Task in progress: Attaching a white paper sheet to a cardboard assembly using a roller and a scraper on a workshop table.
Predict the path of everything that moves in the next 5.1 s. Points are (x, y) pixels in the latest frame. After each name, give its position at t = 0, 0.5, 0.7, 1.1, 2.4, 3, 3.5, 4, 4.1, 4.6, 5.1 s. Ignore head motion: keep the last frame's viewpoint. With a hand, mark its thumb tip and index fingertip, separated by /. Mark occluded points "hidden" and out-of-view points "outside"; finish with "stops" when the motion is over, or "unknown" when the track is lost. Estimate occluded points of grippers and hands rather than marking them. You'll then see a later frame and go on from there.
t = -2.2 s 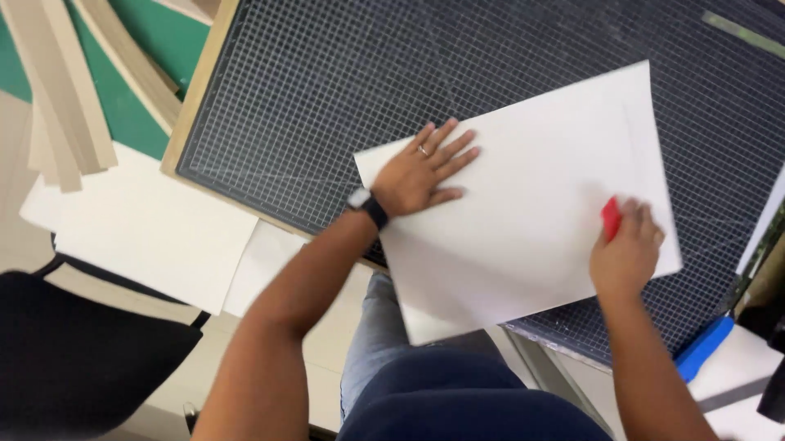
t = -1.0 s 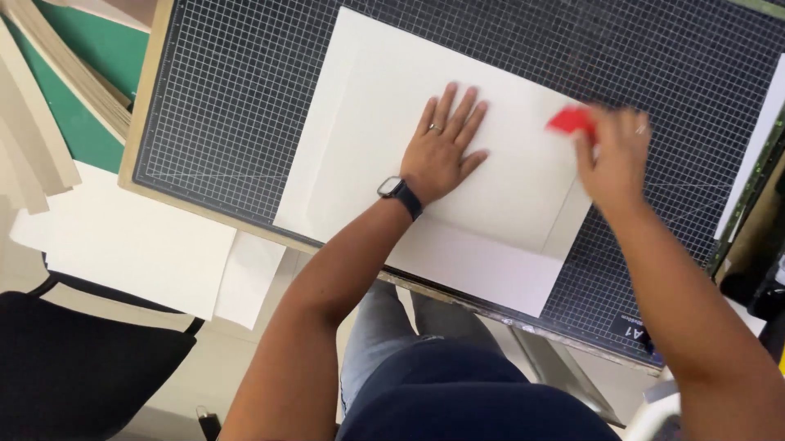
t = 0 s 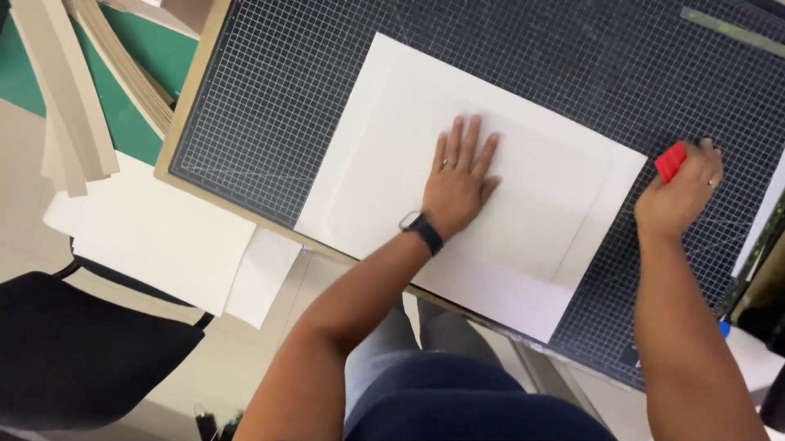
white paper-covered board: (469, 186) (469, 175) (444, 154) (437, 139) stops
red plastic scraper: (671, 162) (578, 168) (554, 240) (550, 213) (508, 4) (540, 165) (546, 206) (539, 162) (538, 153) (607, 216) (577, 208)
left hand: (499, 177)/(494, 133) (449, 175)/(424, 129) (446, 135)/(447, 88) (504, 114)/(488, 70) (500, 112)/(485, 66) (504, 116)/(492, 73) (503, 117)/(491, 73) (503, 117)/(491, 75) (504, 117)/(491, 74) (505, 118)/(495, 75) (505, 116)/(499, 76)
right hand: (677, 167)/(685, 142) (583, 173)/(586, 139) (559, 243)/(564, 204) (559, 224)/(559, 190) (515, 19)/(512, 5) (555, 158)/(549, 153) (568, 197)/(549, 198) unknown

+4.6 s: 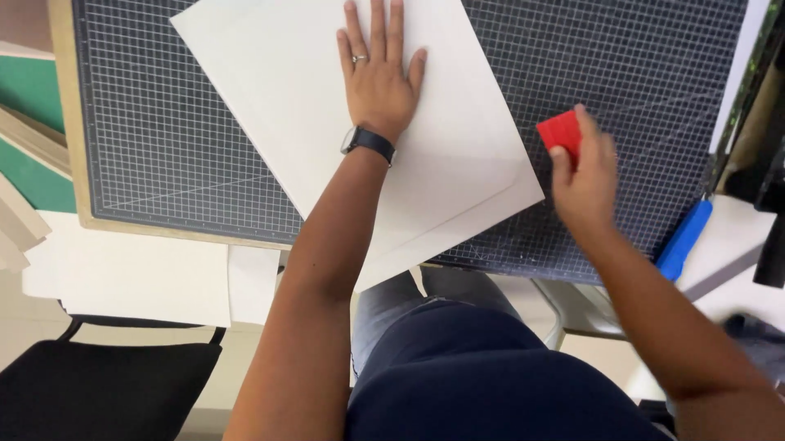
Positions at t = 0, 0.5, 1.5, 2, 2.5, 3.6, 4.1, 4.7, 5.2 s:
red plastic scraper: (559, 134) (527, 133) (499, 126) (484, 122) outside (496, 131) outside (443, 11) (508, 160)
right hand: (559, 153)/(581, 113) (527, 147)/(547, 111) outside (508, 100)/(479, 106) outside (525, 117)/(493, 122) outside (472, 8)/outside (534, 137)/(503, 148)

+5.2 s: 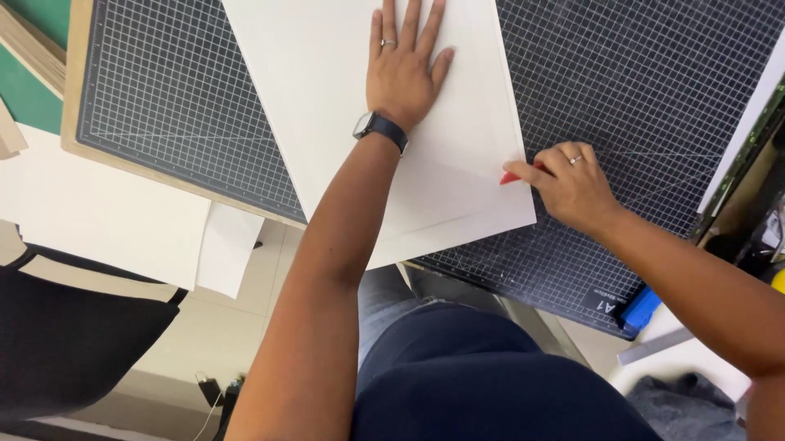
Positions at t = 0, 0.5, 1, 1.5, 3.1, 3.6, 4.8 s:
white paper-covered board: (380, 80) (380, 80) (380, 80) (380, 80) (380, 80) (380, 80) (384, 103)
red plastic scraper: (512, 176) (504, 147) (496, 117) hidden (256, 9) (297, 151) (563, 144)
left hand: (451, 47)/outside (452, 49)/(440, 10) (451, 47)/outside (448, 42)/outside (364, 253)/(363, 217) (359, 290)/(366, 257) (302, 249)/(305, 239)

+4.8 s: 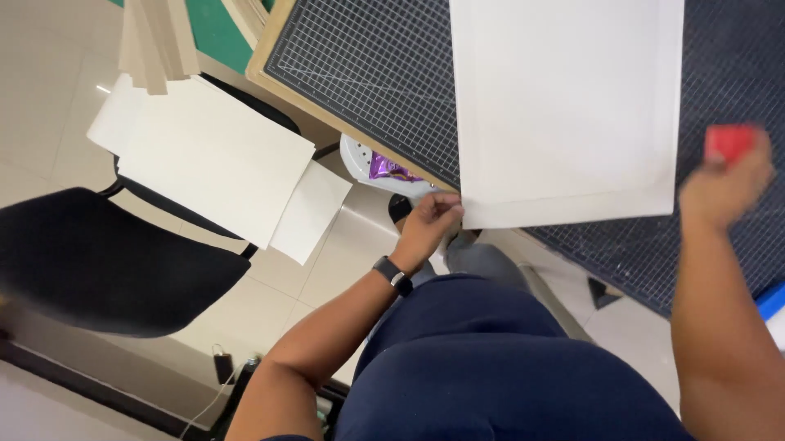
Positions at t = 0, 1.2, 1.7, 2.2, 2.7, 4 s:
white paper-covered board: (567, 86) (609, 47) outside hidden hidden hidden
red plastic scraper: (730, 143) (760, 198) (760, 198) hidden hidden hidden
white paper sheet: (211, 162) (211, 162) (211, 162) (211, 162) (211, 162) (177, 157)
left hand: (461, 208)/(458, 202) (561, 79)/(539, 58) outside outside (182, 167)/(183, 159) (256, 164)/(240, 149)
right hand: (717, 159)/(759, 130) (618, 222)/(632, 191) (556, 195)/(591, 164) (447, 154)/(475, 123) (417, 159)/(441, 132) (429, 157)/(454, 133)

